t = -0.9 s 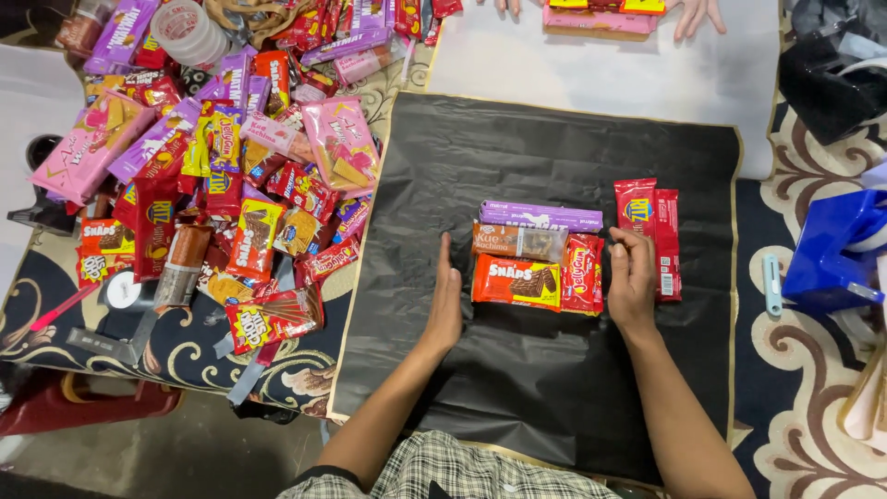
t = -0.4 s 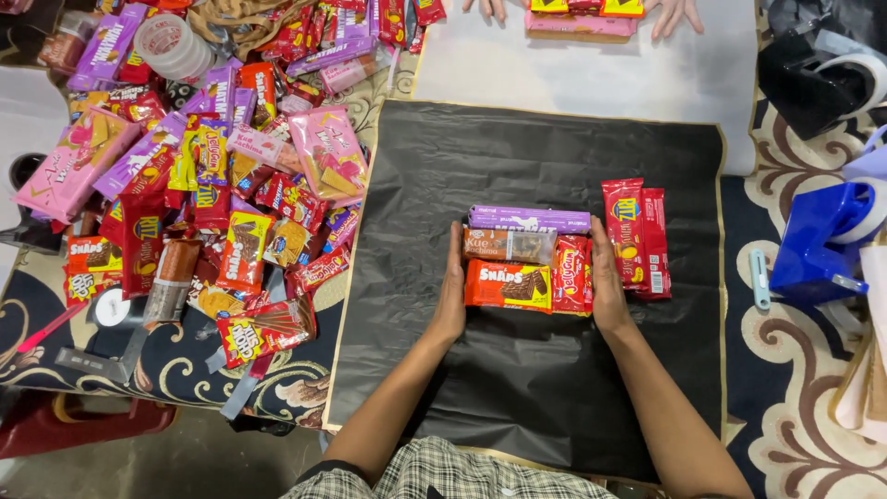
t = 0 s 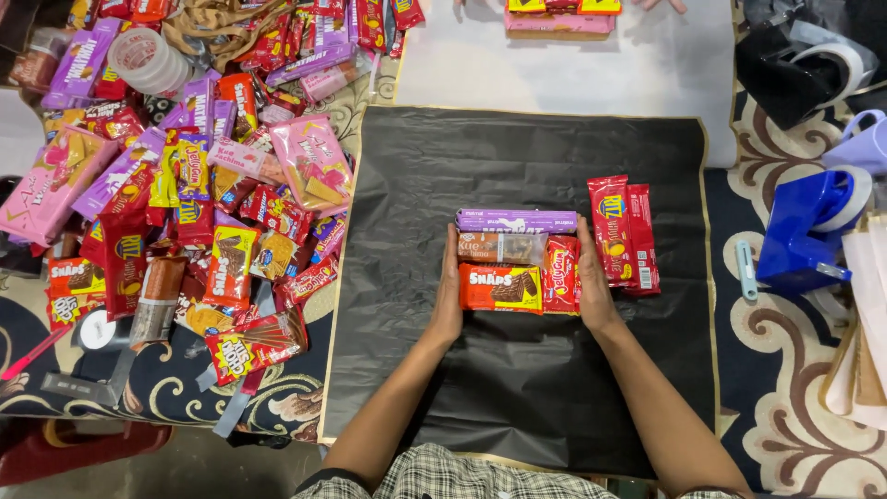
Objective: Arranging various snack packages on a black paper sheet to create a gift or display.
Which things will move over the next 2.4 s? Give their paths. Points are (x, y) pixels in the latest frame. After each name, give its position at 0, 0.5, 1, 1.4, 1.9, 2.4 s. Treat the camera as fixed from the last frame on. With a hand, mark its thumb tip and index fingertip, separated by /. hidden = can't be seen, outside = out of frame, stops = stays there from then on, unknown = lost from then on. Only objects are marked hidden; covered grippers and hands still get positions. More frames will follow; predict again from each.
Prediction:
left hand: (453, 265)/(453, 227) (453, 264)/(452, 225) (450, 257)/(453, 222) (403, 255)/(396, 226) (325, 254)/(327, 240) (316, 229)/(310, 206)

